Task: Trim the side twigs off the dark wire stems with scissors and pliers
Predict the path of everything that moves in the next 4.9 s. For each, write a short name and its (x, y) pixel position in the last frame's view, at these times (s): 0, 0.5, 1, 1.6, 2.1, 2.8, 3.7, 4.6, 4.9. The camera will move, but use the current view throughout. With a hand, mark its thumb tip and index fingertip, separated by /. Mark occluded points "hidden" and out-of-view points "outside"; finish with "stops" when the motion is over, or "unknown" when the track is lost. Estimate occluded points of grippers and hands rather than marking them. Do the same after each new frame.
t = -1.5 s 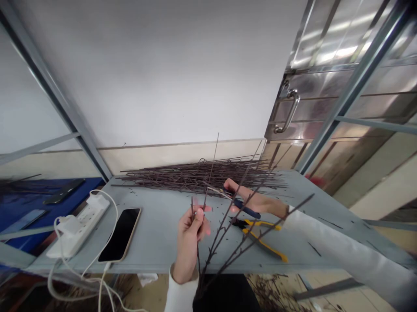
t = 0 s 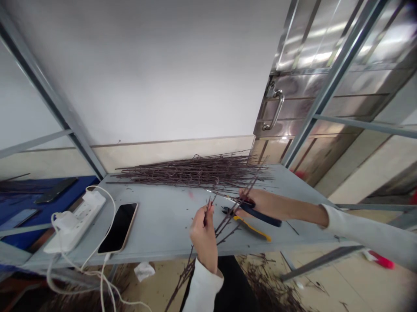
dark branched wire stem: (217, 234) (214, 228) (211, 249) (213, 247) (218, 237) (218, 236) (211, 241) stops
dark-handled scissors: (246, 206) (243, 205) (243, 205) (246, 210) (247, 210) (253, 223) (286, 212) (285, 208) (285, 208)
yellow-handled pliers: (244, 222) (244, 222) (244, 222) (244, 222) (244, 222) (244, 222) (244, 222) (233, 200) (229, 193)
left hand: (211, 209)/(213, 208) (209, 207)/(211, 208) (213, 206)/(216, 210) (211, 207)/(211, 210) (214, 210)/(216, 214) (217, 210)/(217, 212) (201, 200)/(203, 201) (205, 201)/(207, 206) (205, 200)/(208, 204)
right hand: (237, 213)/(245, 208) (237, 209)/(247, 205) (231, 209)/(242, 200) (231, 213)/(241, 207) (234, 213)/(246, 208) (240, 223)/(256, 222) (288, 214)/(292, 212) unknown

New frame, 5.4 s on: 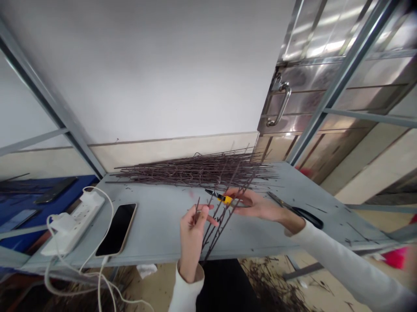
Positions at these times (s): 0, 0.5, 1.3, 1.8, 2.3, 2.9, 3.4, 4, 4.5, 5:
dark branched wire stem: (208, 243) (211, 250) (217, 254) (209, 248) (214, 258) (209, 252) (210, 257) (211, 259) stops
yellow-handled pliers: (229, 200) (234, 201) (231, 208) (237, 221) (236, 217) (237, 215) (246, 228) (241, 211) (245, 222) (246, 228)
left hand: (207, 205)/(211, 209) (211, 207)/(214, 213) (215, 209)/(217, 216) (212, 210)/(216, 216) (218, 211)/(220, 223) (215, 211)/(217, 223) (218, 211)/(222, 222) (220, 210)/(221, 223) (222, 216)/(219, 227) (219, 214)/(221, 226)
right hand: (232, 211)/(222, 198) (231, 209)/(223, 197) (229, 215)/(229, 203) (238, 236)/(232, 227) (237, 225)/(232, 215) (238, 227)/(237, 220) (251, 242)/(244, 236) (239, 217)/(238, 207) (248, 237)/(249, 228) unknown

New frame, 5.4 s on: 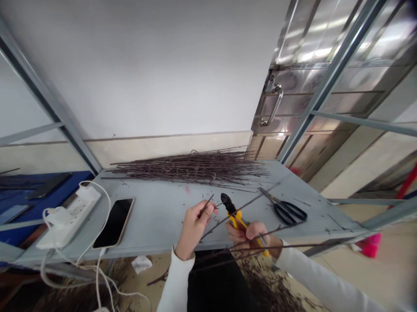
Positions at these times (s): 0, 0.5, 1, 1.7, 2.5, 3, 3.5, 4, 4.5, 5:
dark branched wire stem: (202, 251) (197, 263) (204, 242) (203, 239) (203, 235) (201, 239) (203, 235) (205, 233) (204, 212) (197, 205)
yellow-handled pliers: (238, 220) (292, 193) (273, 204) (240, 209) stops
left hand: (213, 203)/(215, 215) (199, 204)/(202, 213) (202, 198)/(205, 206) (204, 194)/(206, 200) (200, 194)/(202, 199) (198, 196)/(199, 202) (199, 197)/(199, 202) (205, 203)/(207, 211) (214, 216)/(206, 201) (205, 182)/(204, 182)
right hand: (251, 239)/(244, 233) (298, 203)/(290, 202) (263, 205)/(266, 202) (216, 259)/(222, 278) unknown

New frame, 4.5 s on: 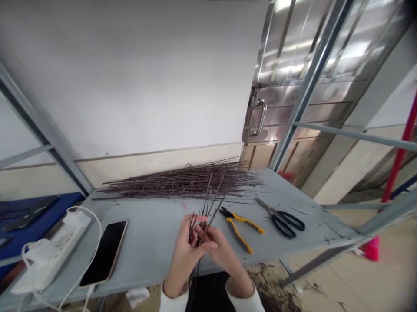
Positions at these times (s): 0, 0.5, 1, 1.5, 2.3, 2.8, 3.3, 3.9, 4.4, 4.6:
dark branched wire stem: (202, 234) (194, 226) (203, 239) (203, 238) (205, 243) (206, 246) stops
dark-handled scissors: (278, 217) (278, 217) (278, 217) (277, 217) (271, 205) (259, 205) (267, 197) (275, 184) (231, 202) (230, 199)
left hand: (212, 238)/(203, 221) (201, 201)/(200, 200) (199, 208)/(197, 201) (201, 211)/(200, 206) (201, 218)/(201, 214) (202, 220)/(204, 216) (202, 218)/(202, 214) (200, 209)/(201, 206) (201, 211)/(204, 210) (200, 211)/(203, 209)
right hand: (195, 228)/(195, 239) (195, 206)/(191, 216) (232, 216)/(224, 216) (281, 221)/(282, 216) (257, 206)/(267, 198) (246, 211)/(255, 206) (256, 202)/(261, 198) (265, 185)/(269, 183) (225, 207)/(228, 196) (232, 211)/(227, 197)

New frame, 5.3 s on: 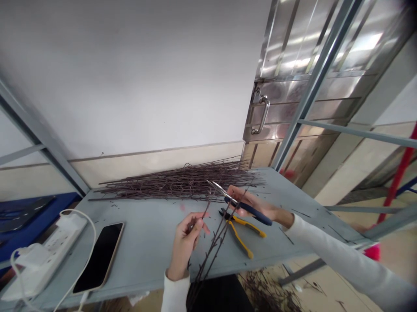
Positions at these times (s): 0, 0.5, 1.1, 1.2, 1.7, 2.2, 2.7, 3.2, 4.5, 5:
dark branched wire stem: (207, 255) (206, 259) (208, 257) (209, 257) (210, 262) (197, 253) (217, 267) (222, 257) (210, 274) (209, 266)
dark-handled scissors: (237, 203) (242, 204) (250, 207) (251, 209) (253, 211) (242, 209) (248, 220) (253, 225) (259, 221) (277, 228)
left hand: (202, 218)/(206, 215) (209, 221)/(210, 218) (211, 213)/(211, 203) (212, 211)/(212, 199) (213, 205)/(218, 202) (213, 206)/(221, 203) (207, 206)/(214, 196) (205, 211)/(212, 196) (210, 200)/(214, 200) (207, 201)/(212, 198)
right hand: (237, 213)/(233, 204) (238, 205)/(244, 200) (250, 207)/(260, 201) (251, 208)/(260, 201) (240, 209)/(249, 198) (236, 199)/(246, 194) (232, 209)/(246, 201) (233, 207)/(251, 203) (247, 209)/(255, 203) unknown

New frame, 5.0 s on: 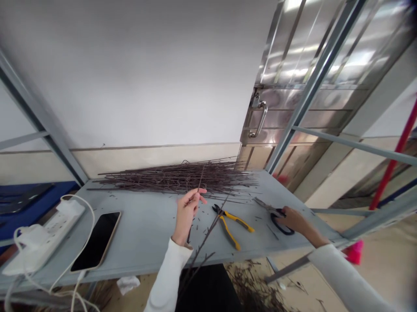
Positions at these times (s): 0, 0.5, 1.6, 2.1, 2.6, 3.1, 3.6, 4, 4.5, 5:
dark branched wire stem: (199, 250) (195, 263) (193, 254) (183, 236) (191, 251) (193, 263) (192, 257) (172, 247) (190, 261) (206, 248)
dark-handled scissors: (256, 208) (270, 215) stops
yellow-handled pliers: (230, 222) (227, 222) (220, 188) (219, 196) (217, 194) (214, 193) (213, 199) (215, 213) (217, 211) (224, 202)
left hand: (202, 193)/(206, 192) (201, 195)/(205, 191) (199, 197)/(206, 193) (196, 198)/(204, 195) (199, 199)/(207, 195) (200, 198)/(206, 198) (202, 199)/(207, 203) (199, 204)/(203, 208) (201, 205)/(207, 208) (201, 204)/(207, 196)

